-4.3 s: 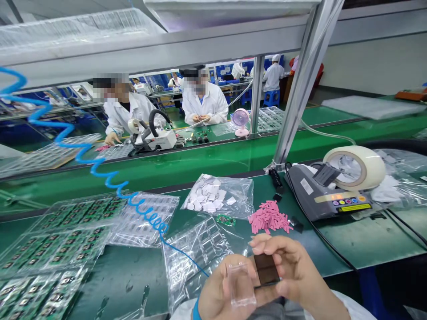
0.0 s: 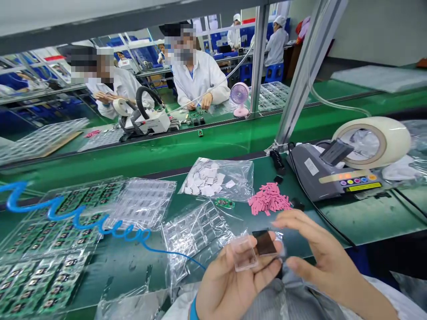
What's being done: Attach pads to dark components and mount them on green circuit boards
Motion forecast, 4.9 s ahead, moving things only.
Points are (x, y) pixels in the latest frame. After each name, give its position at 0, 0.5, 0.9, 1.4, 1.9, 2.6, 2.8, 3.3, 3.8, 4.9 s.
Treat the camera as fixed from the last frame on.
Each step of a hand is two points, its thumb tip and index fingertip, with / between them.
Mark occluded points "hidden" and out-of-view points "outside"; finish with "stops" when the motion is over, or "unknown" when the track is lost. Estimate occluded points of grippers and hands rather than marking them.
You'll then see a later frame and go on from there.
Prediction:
clear plastic frame: (245, 253) (250, 251) (252, 251) (248, 246) (251, 243) (267, 255) (268, 260) (251, 253) (227, 252) (265, 262)
dark square component: (264, 243) (271, 240) (257, 250) (250, 242) (251, 242) (268, 255) (268, 260) (251, 253) (227, 252) (265, 262)
small pink strip: hidden hidden hidden hidden (279, 223) (262, 240) (258, 241) (248, 243) (225, 242) (260, 251)
white square pad: hidden hidden hidden hidden hidden hidden hidden hidden (226, 185) (270, 235)
left hand: (233, 246)/(257, 243) (244, 252)/(261, 237) (257, 262)/(246, 240) (253, 252)/(242, 240) (240, 241)/(253, 226) (263, 249)/(279, 251) (265, 254)/(281, 258) (243, 250)/(258, 242) (218, 249)/(233, 240) (260, 277)/(272, 252)
right hand: (283, 253)/(275, 229) (280, 246)/(275, 232) (264, 260)/(272, 250) (254, 251)/(263, 245) (280, 223)/(282, 228) (272, 233)/(268, 244) (267, 237)/(270, 248) (255, 192)/(254, 196) (226, 185)/(226, 184) (274, 237)/(272, 227)

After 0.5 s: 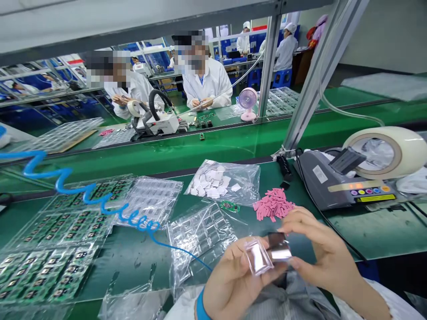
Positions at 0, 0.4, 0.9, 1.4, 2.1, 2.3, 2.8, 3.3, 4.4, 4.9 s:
clear plastic frame: (258, 256) (258, 256) (254, 251) (257, 248) (274, 261) (275, 267) (257, 259) (233, 256) (271, 269) (266, 266)
dark square component: (278, 246) (264, 256) (257, 247) (257, 247) (274, 261) (275, 267) (257, 259) (233, 256) (271, 269) (267, 265)
small pink strip: hidden hidden hidden (285, 230) (269, 246) (264, 247) (254, 248) (231, 245) (267, 257) (262, 253)
white square pad: hidden hidden hidden hidden hidden hidden hidden (232, 188) (276, 241) (276, 241)
left hand: (252, 256)/(268, 243) (264, 268)/(253, 244) (259, 257)/(248, 244) (246, 245)/(259, 231) (270, 255)/(286, 258) (272, 260)/(288, 266) (249, 255)/(264, 248) (224, 252)/(239, 244) (266, 283)/(279, 259) unknown
right hand: (287, 253)/(283, 239) (271, 266)/(279, 257) (259, 256)/(269, 251) (285, 230)/(288, 235) (279, 240)/(274, 250) (274, 243)/(277, 255) (261, 196)/(260, 200) (232, 188)/(232, 187) (280, 244)/(278, 234) unknown

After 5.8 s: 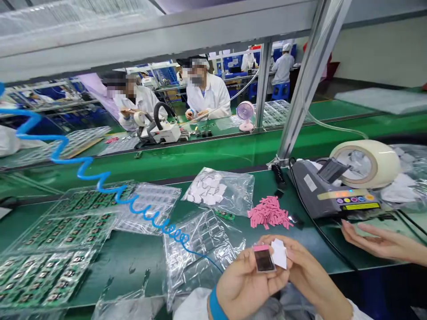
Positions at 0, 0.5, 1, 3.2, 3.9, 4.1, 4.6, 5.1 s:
clear plastic frame: (264, 260) (262, 252) (263, 261) (280, 255) (277, 259) (275, 260) (272, 263) (278, 265)
dark square component: (264, 260) (262, 252) (263, 261) (278, 254) hidden hidden hidden hidden
small pink strip: (261, 248) (258, 240) (259, 247) (280, 244) hidden hidden hidden hidden
white square pad: (279, 253) (308, 263) (283, 301) (303, 244) (278, 270) (273, 261) (278, 262) (284, 269)
left hand: (255, 257)/(271, 248) (254, 251)/(263, 245) (259, 261)/(268, 250) (267, 244)/(278, 258) (270, 251)/(282, 264) (267, 255)/(275, 260) (275, 255)/(290, 264) (283, 261)/(297, 268)
right hand: (283, 249)/(266, 241) (316, 272)/(297, 248) outside/(272, 285) (309, 266)/(304, 246) (286, 274)/(274, 279) (278, 278)/(274, 271) (286, 273)/(286, 284) (291, 280)/(294, 297)

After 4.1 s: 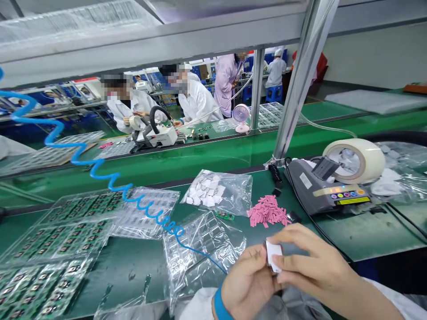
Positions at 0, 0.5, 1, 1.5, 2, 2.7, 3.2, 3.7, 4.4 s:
clear plastic frame: (277, 254) (274, 257) (279, 258) hidden hidden (295, 254) (274, 250) (238, 273) (209, 257)
dark square component: hidden hidden hidden hidden hidden (295, 252) (274, 250) (238, 273) hidden
small pink strip: hidden hidden hidden hidden hidden (295, 241) (274, 238) (239, 262) (211, 250)
white square pad: (274, 255) (279, 256) (285, 262) (298, 266) (307, 248) hidden hidden hidden (209, 262)
left hand: (268, 249)/(276, 254) (276, 249)/(290, 257) (283, 253)/(297, 260) (293, 250)/(306, 259) (316, 263)/(315, 254) (293, 247)/(295, 251) (271, 245)/(269, 256) (234, 268)/(233, 271) (205, 253)/(208, 254)
right hand: (280, 271)/(275, 264) (287, 266)/(287, 276) (292, 272)/(296, 287) (320, 267)/(288, 249) (320, 248)/(311, 238) (337, 256)/(338, 268) (281, 245)/(285, 257) (239, 227)/(242, 239) (227, 221)/(228, 216)

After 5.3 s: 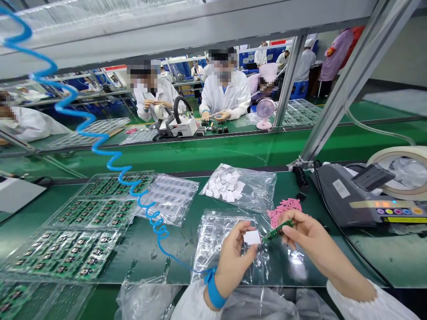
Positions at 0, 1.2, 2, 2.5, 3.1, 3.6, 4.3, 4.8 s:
green circuit board: (278, 231) (280, 271) (286, 266) (279, 252) (233, 176) (205, 157) (159, 165) (159, 165)
clear tray with plastic wrap: (225, 242) (225, 242) (225, 242) (225, 242) (225, 242) (225, 242) (235, 251) (200, 244)
left hand: (256, 244)/(249, 224) (287, 286)/(260, 228) (292, 301)/(263, 223) (282, 258)/(286, 249) (233, 171)/(235, 175) (206, 148)/(205, 151) (209, 223)/(206, 224) (171, 211)/(167, 208)
right hand: (278, 225)/(280, 221) (302, 274)/(284, 265) (307, 274)/(287, 269) (300, 266)/(280, 255) (297, 243)/(288, 228) unknown

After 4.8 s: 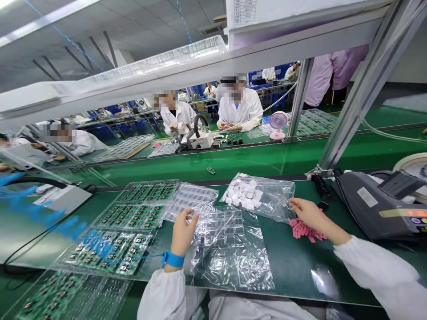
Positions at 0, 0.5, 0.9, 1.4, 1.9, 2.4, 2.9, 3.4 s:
clear plastic frame: hidden hidden hidden hidden (252, 230) (315, 262) (313, 249) (315, 253)
dark square component: hidden hidden hidden hidden hidden (354, 232) (361, 242) (365, 247)
left hand: (198, 214)/(194, 212) (206, 239)/(206, 236) (201, 251)/(206, 247) (222, 262)/(212, 235) (242, 265)/(219, 233) (317, 262)/(310, 252) (318, 247)/(316, 248) (315, 245)/(316, 247)
right hand: (288, 205)/(285, 206) (266, 200)/(271, 205) (231, 254)/(228, 255) (233, 244)/(234, 247) (254, 233)/(257, 243) (330, 260)/(325, 264) (356, 244)/(351, 238) (361, 255)/(351, 245)

